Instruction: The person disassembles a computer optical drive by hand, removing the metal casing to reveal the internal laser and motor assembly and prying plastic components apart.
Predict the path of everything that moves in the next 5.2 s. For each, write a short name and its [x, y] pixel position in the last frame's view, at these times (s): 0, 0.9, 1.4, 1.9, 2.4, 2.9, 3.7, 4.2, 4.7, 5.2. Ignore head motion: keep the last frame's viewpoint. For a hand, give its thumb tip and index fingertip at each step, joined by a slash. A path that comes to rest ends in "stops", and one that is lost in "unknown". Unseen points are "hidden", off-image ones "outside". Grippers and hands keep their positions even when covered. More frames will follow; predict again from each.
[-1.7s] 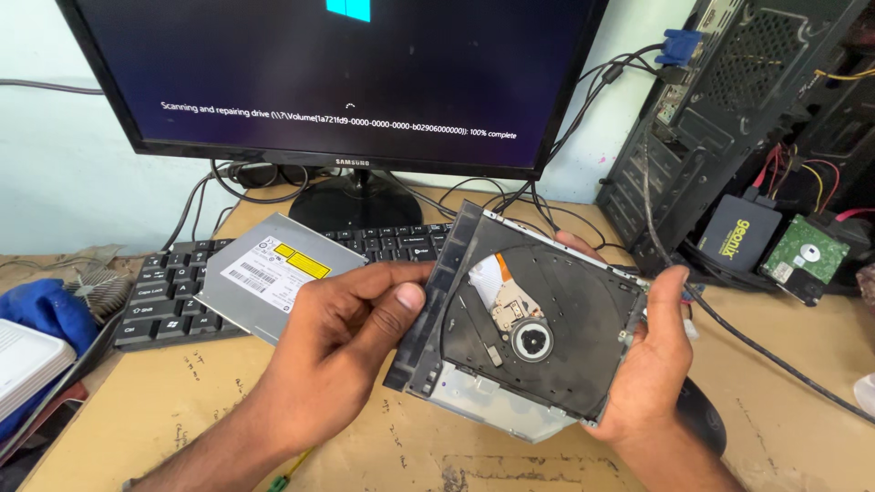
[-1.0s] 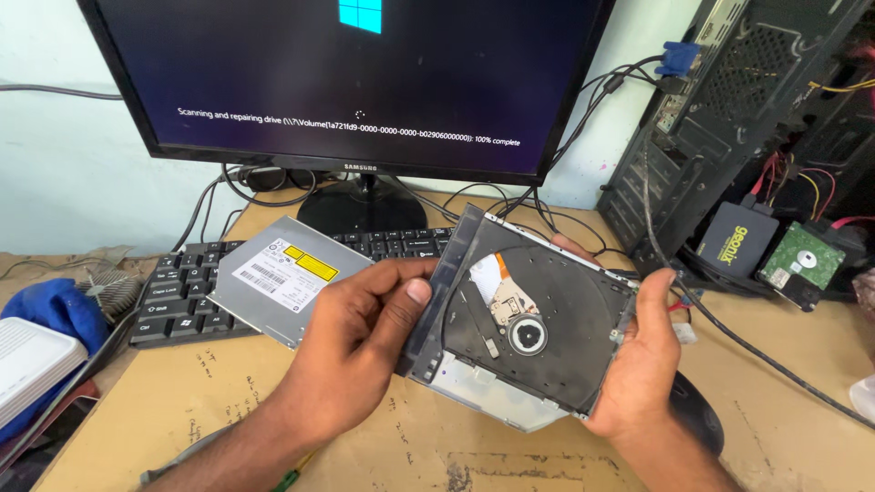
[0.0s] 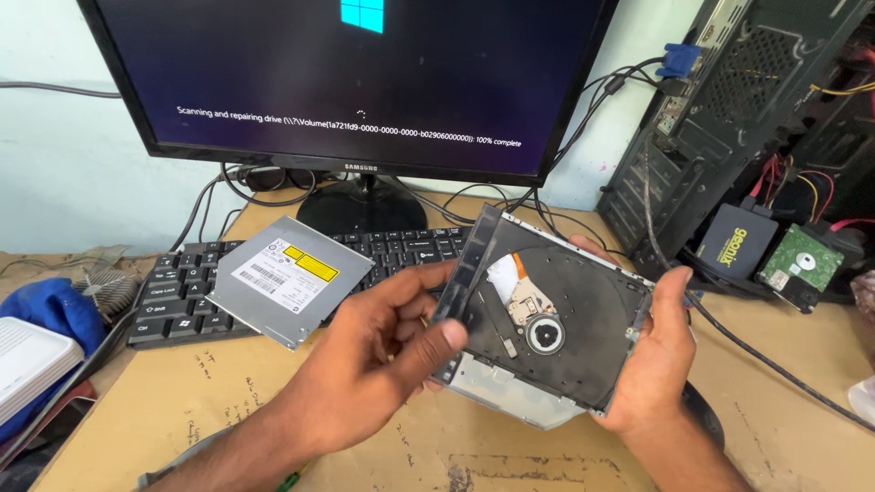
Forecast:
slim optical drive with black tray and exposed laser: [539, 321] [510, 297] [526, 334] [505, 278] [496, 319] [498, 334] [498, 335] [497, 349] [449, 342] [376, 393]
left hand: [458, 332]/[468, 277] [449, 329]/[452, 276] [454, 353]/[455, 314] [437, 304]/[426, 280] [448, 318]/[448, 261] [459, 337]/[470, 286] [426, 291]/[424, 244] [415, 286]/[418, 250] [366, 308]/[367, 276] [558, 284]/[582, 276]
right hand: [685, 262]/[574, 243] [682, 267]/[604, 242] [661, 261]/[592, 247] [635, 285]/[593, 269] [557, 297]/[538, 276] [582, 281]/[551, 270] [580, 277]/[563, 276] [561, 284]/[548, 285] [501, 279]/[460, 298] [431, 294]/[404, 291]

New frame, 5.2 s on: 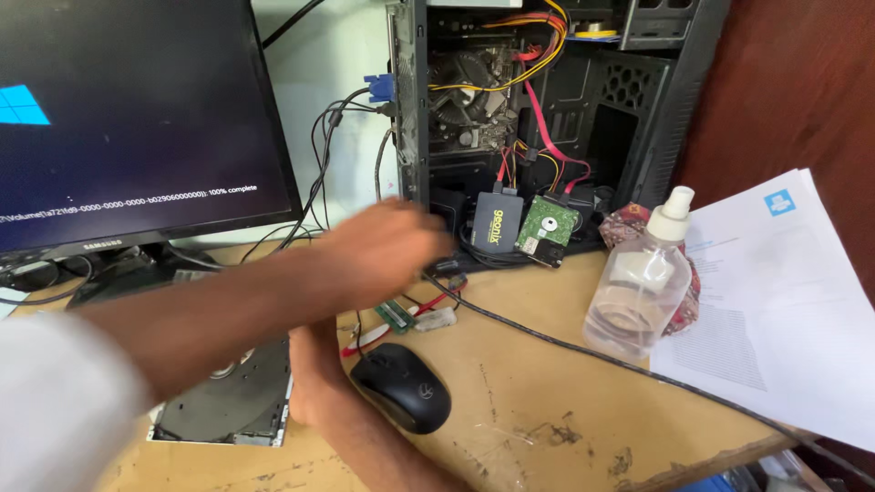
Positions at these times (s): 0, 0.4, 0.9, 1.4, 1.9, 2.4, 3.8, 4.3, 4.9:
slim optical drive with black tray and exposed laser: [230, 390] [217, 315] [281, 292] [290, 292] [332, 334] [329, 323] [343, 317] [360, 350] [351, 356]
small metal eject pin: hidden hidden hidden hidden hidden [191, 187] [243, 242] [258, 281] [257, 291]
left hand: [401, 265]/[426, 255] [472, 247]/[477, 240] [539, 225]/[540, 219] [577, 244]/[577, 240] [241, 177]/[241, 179] [195, 208]/[198, 171] [239, 257]/[245, 226] [250, 299]/[264, 265] [253, 307]/[267, 279]
right hand: [282, 288]/[266, 289] [293, 288]/[275, 290] [324, 276]/[306, 279] [353, 267]/[333, 272] [373, 273]/[363, 275] [378, 278]/[369, 261] [381, 257]/[366, 245] [389, 269]/[376, 235] [380, 270]/[368, 244]

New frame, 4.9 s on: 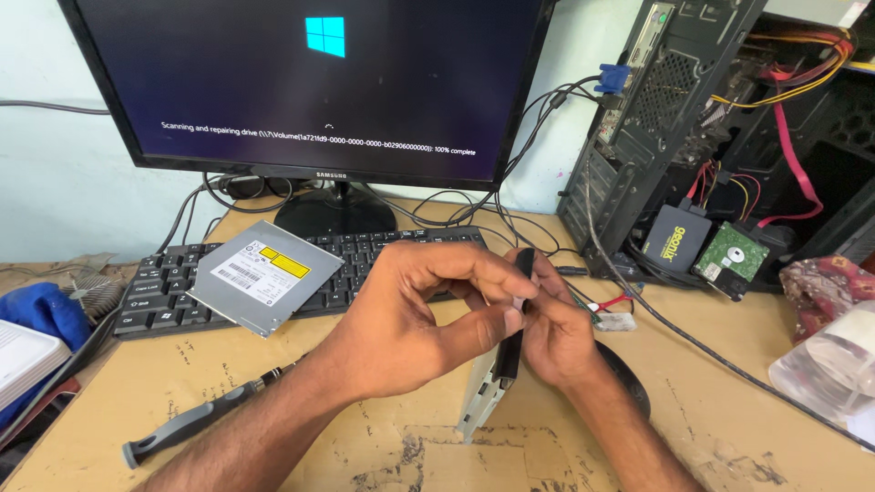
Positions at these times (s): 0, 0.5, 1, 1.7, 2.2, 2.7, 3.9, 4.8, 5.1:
slim optical drive with black tray and exposed laser: [498, 364] [496, 366] [497, 368] [498, 388] [562, 403] [571, 405] [565, 409] stops
small metal eject pin: [518, 303] [519, 316] [521, 322] hidden hidden hidden hidden hidden hidden
left hand: [513, 317]/[529, 293] [510, 328]/[529, 312] [504, 334]/[523, 319] [495, 341]/[508, 324] [536, 340]/[556, 322] [634, 324]/[648, 314] [625, 344]/[633, 335] [626, 350]/[640, 343] [632, 349]/[649, 340]
right hand: [532, 287]/[513, 260] [535, 280]/[513, 261] [536, 279]/[512, 266] [534, 299]/[515, 260] [521, 310]/[502, 297] [516, 318]/[513, 283] [522, 318]/[480, 308] [516, 318]/[483, 324] [506, 325]/[491, 320]

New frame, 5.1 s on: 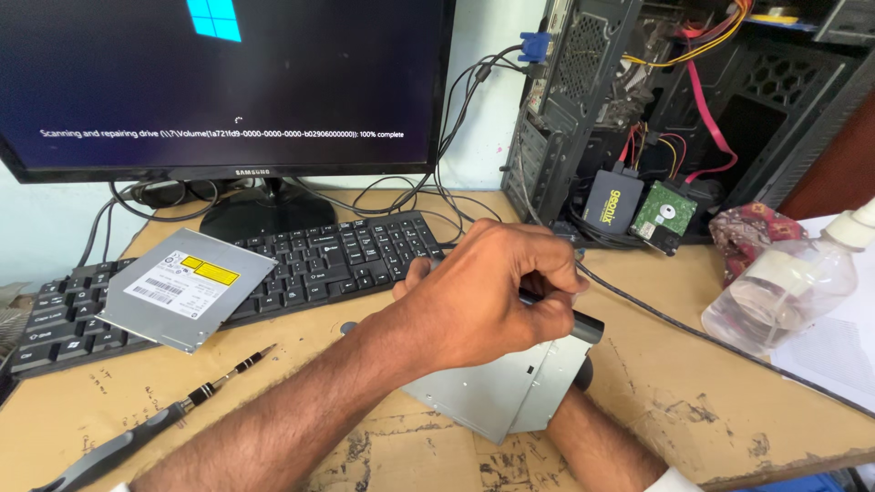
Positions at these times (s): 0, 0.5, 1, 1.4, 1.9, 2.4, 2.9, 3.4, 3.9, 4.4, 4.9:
slim optical drive with black tray and exposed laser: [503, 377] [498, 369] [499, 371] [501, 373] [502, 375] [504, 374] [507, 389] [501, 385] [505, 394] [499, 403] outside
left hand: [554, 306]/[568, 296] [553, 283]/[568, 268] [555, 291]/[573, 280] [558, 299]/[570, 290] [555, 302]/[566, 293] [558, 303]/[568, 296] [547, 310]/[562, 284] [530, 339]/[537, 306] [550, 377]/[541, 346] [540, 388]/[533, 359] outside
right hand: [441, 300]/[428, 297] [468, 303]/[458, 271] [463, 310]/[475, 269] [448, 310]/[439, 272] [434, 311]/[411, 281] [430, 313]/[417, 286] [442, 258]/[399, 307] [606, 310]/[506, 301] [498, 395]/[483, 360] [493, 397]/[476, 362] outside/[373, 467]

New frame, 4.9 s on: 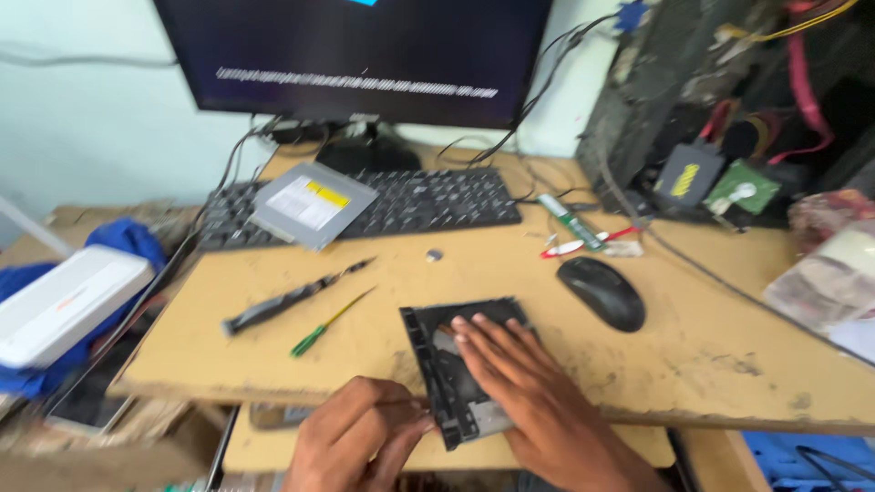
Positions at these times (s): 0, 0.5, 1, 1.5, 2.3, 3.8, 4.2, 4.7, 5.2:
slim optical drive with black tray and exposed laser: [468, 369] [463, 380] [465, 380] [466, 384] [474, 368] [364, 406] [500, 346] [531, 266] [524, 223]
left hand: [436, 425]/[414, 417] [412, 451]/[398, 442] [425, 453]/[411, 442] [424, 456]/[411, 443] [366, 434]/[356, 427] [471, 334]/[465, 307] [463, 382]/[444, 371] [471, 291]/[469, 283] [465, 201]/[469, 207]
right hand: [523, 416]/[463, 335] [478, 439]/[453, 342] [490, 430]/[460, 340] [494, 434]/[455, 345] [501, 411]/[488, 348] [403, 402]/[392, 379] [530, 386]/[514, 327] [621, 270]/[620, 233] [607, 220]/[570, 208]

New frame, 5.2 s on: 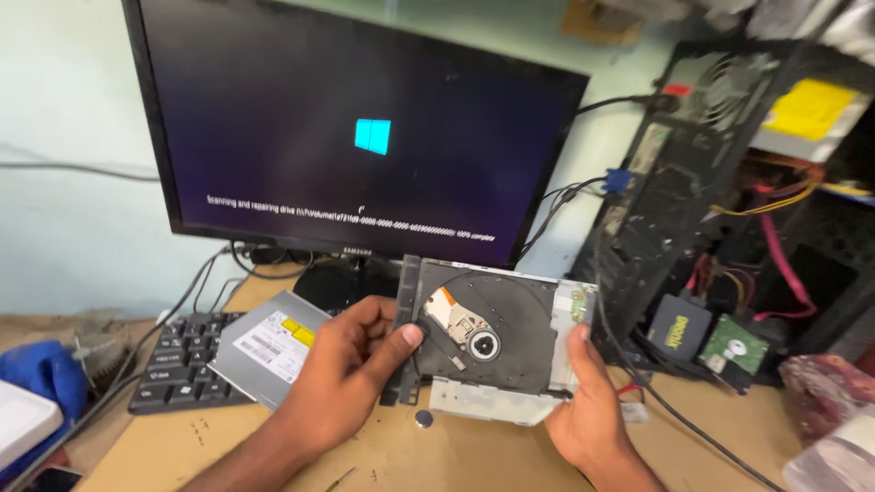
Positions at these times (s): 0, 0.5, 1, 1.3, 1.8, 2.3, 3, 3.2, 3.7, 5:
slim optical drive with black tray and exposed laser: [489, 342] [444, 302] [440, 298] [440, 294] [437, 280] [432, 280] stops
left hand: [416, 330]/[423, 332] [319, 288]/[339, 280] [311, 289]/[327, 275] [301, 283]/[317, 272] [274, 268]/[286, 255] [257, 260]/[274, 250] [254, 258]/[271, 250] [253, 257]/[269, 248] [248, 255]/[265, 248] [251, 255]/[265, 242]
right hand: [583, 329]/[541, 311] [582, 296]/[548, 270] [596, 283]/[552, 259] [609, 288]/[569, 266] [612, 281]/[574, 257] [610, 283]/[572, 262] [610, 286]/[566, 265] [609, 285]/[565, 262] [595, 300]/[564, 266] [567, 312]/[565, 272]

